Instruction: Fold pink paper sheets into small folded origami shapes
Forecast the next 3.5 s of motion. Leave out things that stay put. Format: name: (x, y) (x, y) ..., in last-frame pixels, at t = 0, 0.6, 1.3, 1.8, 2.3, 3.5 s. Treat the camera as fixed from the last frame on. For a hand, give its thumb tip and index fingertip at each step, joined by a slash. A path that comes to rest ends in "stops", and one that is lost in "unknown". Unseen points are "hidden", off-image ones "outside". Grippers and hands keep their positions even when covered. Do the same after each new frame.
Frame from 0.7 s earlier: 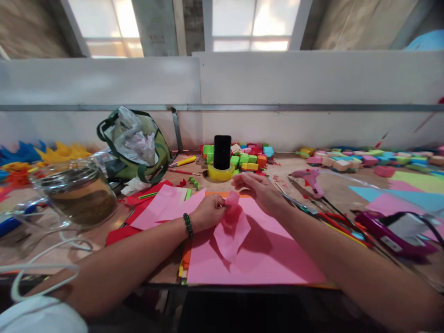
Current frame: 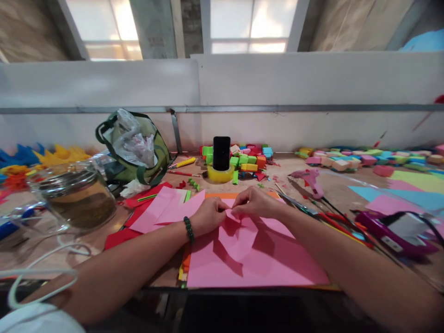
folded pink origami paper: (237, 235) (233, 225) (238, 229) (237, 218) (239, 214) (239, 232)
left hand: (224, 215)/(233, 220) (231, 211)/(231, 217) (230, 214)/(224, 221) (229, 209)/(229, 214) (229, 209)/(232, 211) (225, 218)/(231, 209)
right hand: (232, 212)/(234, 213) (238, 208)/(236, 208) (236, 206)/(239, 207) (237, 207)/(237, 205) (236, 206)/(235, 204) (233, 212)/(233, 213)

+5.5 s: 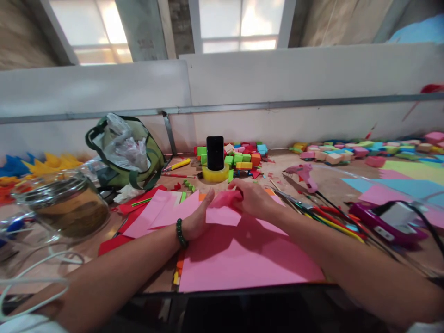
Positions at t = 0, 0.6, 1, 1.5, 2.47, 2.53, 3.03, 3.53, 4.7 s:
folded pink origami paper: (224, 207) (227, 182) (221, 198) (234, 212) (232, 215) (232, 215) (229, 208) (235, 210) (223, 206)
left hand: (215, 188)/(237, 199) (241, 211)/(235, 209) (219, 210)/(220, 214) (221, 213)/(224, 221) (217, 213)/(225, 212) (217, 212)/(224, 209) (219, 206)/(219, 207) (222, 205)/(225, 204) (220, 206)/(223, 207)
right hand: (236, 199)/(230, 193) (232, 193)/(233, 193) (227, 190)/(228, 184) (237, 209)/(236, 208) (245, 210)/(241, 213) (245, 209)/(242, 213) (237, 208)/(237, 204) (215, 156)/(227, 149) (214, 151)/(221, 149)

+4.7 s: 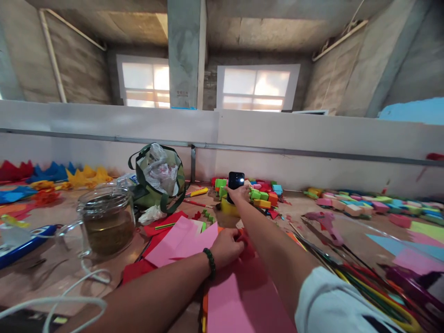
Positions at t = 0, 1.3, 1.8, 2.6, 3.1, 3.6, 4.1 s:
folded pink origami paper: (245, 245) (258, 249) (258, 249) (260, 263) (253, 223) (260, 234) (261, 252)
stack of colored paper with pink top sheet: (246, 294) (246, 294) (246, 294) (246, 294) (260, 295) (263, 294) (265, 293)
left hand: (244, 246)/(247, 247) (239, 201)/(240, 200) unknown
right hand: (236, 186)/(241, 185) (248, 201)/(247, 197) unknown

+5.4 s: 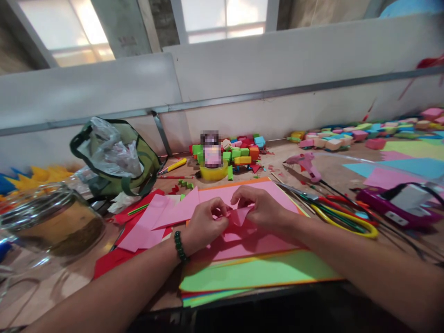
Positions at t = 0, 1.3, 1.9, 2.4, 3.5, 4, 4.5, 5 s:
folded pink origami paper: (237, 222) (245, 216) (248, 211) (246, 211) (247, 210) (244, 214) (245, 215) (247, 220)
left hand: (223, 220)/(226, 218) (228, 217)/(229, 211) (231, 213)/(234, 212) (223, 205)/(234, 204) (232, 206)/(233, 211) (231, 216)/(233, 210) (226, 218)/(230, 214) (226, 219)/(234, 217)
right hand: (253, 215)/(235, 207) (236, 209)/(230, 201) (239, 209)/(229, 190) (239, 204)/(233, 184) (238, 203)/(233, 186) (238, 206)/(230, 189) (236, 210)/(228, 193) (238, 215)/(225, 194)

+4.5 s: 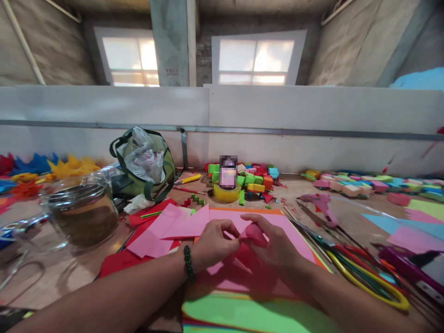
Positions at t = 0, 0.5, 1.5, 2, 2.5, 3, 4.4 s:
folded pink origami paper: (250, 246) (252, 252) (255, 258) (247, 249) (250, 242) (244, 244) (239, 242)
left hand: (237, 243)/(241, 240) (237, 245)/(245, 245) (241, 249)/(246, 249) (236, 241)/(237, 246) (241, 235)/(247, 236) (238, 239)/(239, 245) (234, 238)/(231, 244)
right hand: (248, 237)/(242, 218) (250, 243)/(241, 219) (254, 232)/(255, 213) (241, 238)/(240, 220) (251, 229)/(251, 216) (244, 233)/(242, 211) (242, 236)/(245, 237)

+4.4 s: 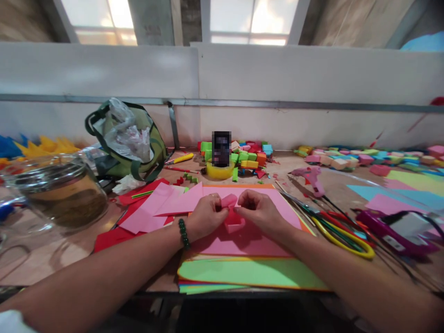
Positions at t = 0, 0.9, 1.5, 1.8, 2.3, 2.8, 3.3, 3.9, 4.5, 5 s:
folded pink origami paper: (232, 214) (228, 213) (227, 213) (226, 212) (228, 210) (231, 217) (229, 206) (226, 203) (226, 205) (227, 212)
left hand: (227, 210)/(225, 216) (231, 207)/(223, 215) (233, 209)/(232, 212) (228, 207)/(226, 200) (236, 208)/(231, 212) (235, 213)/(229, 221) (225, 203)/(220, 213) (224, 202)/(218, 212) (223, 203)/(226, 208) (223, 206)/(225, 203)
right hand: (235, 208)/(238, 210) (236, 204)/(235, 206) (235, 205)/(236, 206) (236, 207)/(236, 208) (237, 204)/(239, 208) (239, 194)/(240, 196) (226, 200)/(229, 200) (234, 181)/(233, 184) (233, 191)/(234, 199) (227, 205)/(230, 207)

